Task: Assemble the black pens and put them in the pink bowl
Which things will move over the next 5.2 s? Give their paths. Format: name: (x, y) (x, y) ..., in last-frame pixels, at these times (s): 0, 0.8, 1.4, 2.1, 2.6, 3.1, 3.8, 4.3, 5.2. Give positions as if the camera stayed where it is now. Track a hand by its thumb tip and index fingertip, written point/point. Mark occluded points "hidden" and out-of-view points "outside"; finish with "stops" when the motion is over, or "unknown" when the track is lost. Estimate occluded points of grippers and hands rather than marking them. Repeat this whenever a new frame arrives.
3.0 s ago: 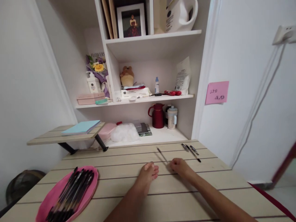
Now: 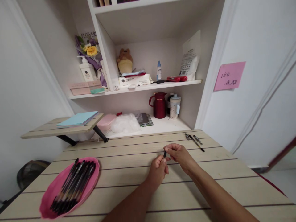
clear and black pen cap: (187, 136) (187, 136) (187, 136) (187, 136) (187, 136) (182, 137) (173, 138) (171, 141) (166, 150)
right hand: (164, 148)/(166, 151) (165, 150)/(166, 150) (165, 150)/(168, 152) (166, 149)/(170, 153) (169, 143)/(168, 142) (182, 139)/(180, 136) (171, 138)/(172, 137) (169, 140)/(170, 139) (163, 151)/(166, 154)

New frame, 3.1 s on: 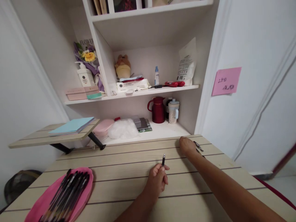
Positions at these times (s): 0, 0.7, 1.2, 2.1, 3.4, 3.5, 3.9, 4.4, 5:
black pen: (163, 166) (163, 167) (164, 167) (163, 169) (60, 186) (58, 189) hidden hidden hidden
black pen: (197, 151) (197, 151) (197, 151) (197, 151) (197, 151) (197, 151) (194, 150) (163, 171) (173, 172)
clear and black pen cap: (180, 145) (172, 146) (170, 149) (165, 159) hidden hidden hidden hidden hidden
left hand: (164, 167)/(168, 170) (166, 169)/(169, 171) (167, 169)/(169, 171) (166, 171)/(166, 175) (80, 187)/(79, 186) (84, 184)/(82, 186) (149, 179)/(149, 178) (163, 163)/(163, 167) (175, 171)/(179, 179)
right hand: (182, 145)/(179, 143) (170, 146)/(171, 145) (168, 148)/(169, 147) (162, 161)/(165, 163) (187, 168)/(188, 172) (197, 160)/(199, 162) (197, 154)/(198, 157) (185, 159)/(187, 162) (203, 157)/(203, 159)

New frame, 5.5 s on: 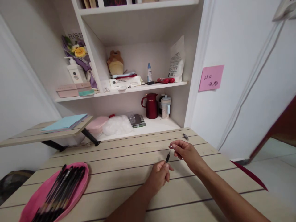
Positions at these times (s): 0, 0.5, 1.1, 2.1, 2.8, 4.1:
right hand: (171, 144)/(171, 146) (169, 151)/(170, 152) (169, 154)/(167, 153) (168, 155)/(171, 156) (169, 156)/(170, 156) (184, 140)/(183, 140)

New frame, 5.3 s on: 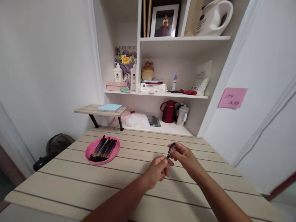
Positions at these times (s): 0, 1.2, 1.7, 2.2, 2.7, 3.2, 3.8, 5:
black pen: (166, 161) (126, 147) (105, 145) hidden hidden hidden hidden hidden
clear and black pen cap: (172, 148) (129, 142) hidden hidden hidden hidden hidden hidden
left hand: (168, 160)/(171, 165) (128, 152)/(130, 152) (106, 147)/(106, 146) (105, 150)/(106, 147) (128, 157)/(128, 157) (138, 143)/(139, 144) (132, 134)/(131, 125) (134, 139)/(134, 127)
right hand: (170, 151)/(169, 147) (156, 174)/(160, 180) (156, 179)/(162, 184) (156, 179)/(161, 184) (156, 177)/(161, 182) (168, 148)/(174, 155) (177, 138)/(187, 128) (176, 140)/(183, 130)

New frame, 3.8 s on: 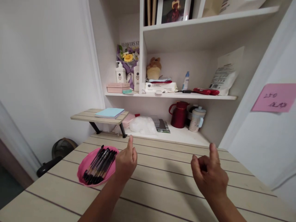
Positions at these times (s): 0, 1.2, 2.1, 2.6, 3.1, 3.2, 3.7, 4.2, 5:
pink bowl: (98, 166) (98, 166) (101, 165) (100, 166) (104, 166) (108, 167) (121, 166) stops
left hand: (133, 149)/(131, 138) (135, 155)/(135, 139) (84, 166)/(83, 160) (109, 168)/(98, 153) (117, 172)/(104, 153) (121, 173)/(107, 153) (133, 173)/(120, 153) (132, 171)/(120, 153) (131, 170)/(121, 154)
right hand: (196, 159)/(211, 145) (193, 161)/(203, 146) (182, 210)/(184, 213) (181, 207)/(183, 212) (181, 206)/(182, 209) (181, 205)/(182, 209) (182, 206)/(182, 209) (181, 205)/(183, 209) (179, 203)/(184, 211)

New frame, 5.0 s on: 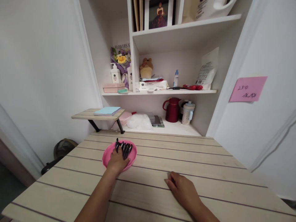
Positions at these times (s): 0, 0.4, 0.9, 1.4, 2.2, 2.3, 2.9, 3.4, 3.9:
left hand: (129, 159)/(120, 147) (130, 155)/(122, 145) (161, 163)/(162, 168) (151, 141)/(155, 149) (140, 133)/(140, 144) (139, 132)/(139, 144) (138, 132)/(140, 144) (138, 131)/(139, 143) (122, 137)/(122, 139)
right hand: (169, 180)/(173, 186) (169, 179)/(173, 186) (167, 167)/(173, 172) (167, 141)/(166, 150) (187, 137)/(183, 148) (189, 137)/(184, 147) (192, 136)/(187, 146) (189, 136)/(185, 147) (160, 169)/(163, 171)

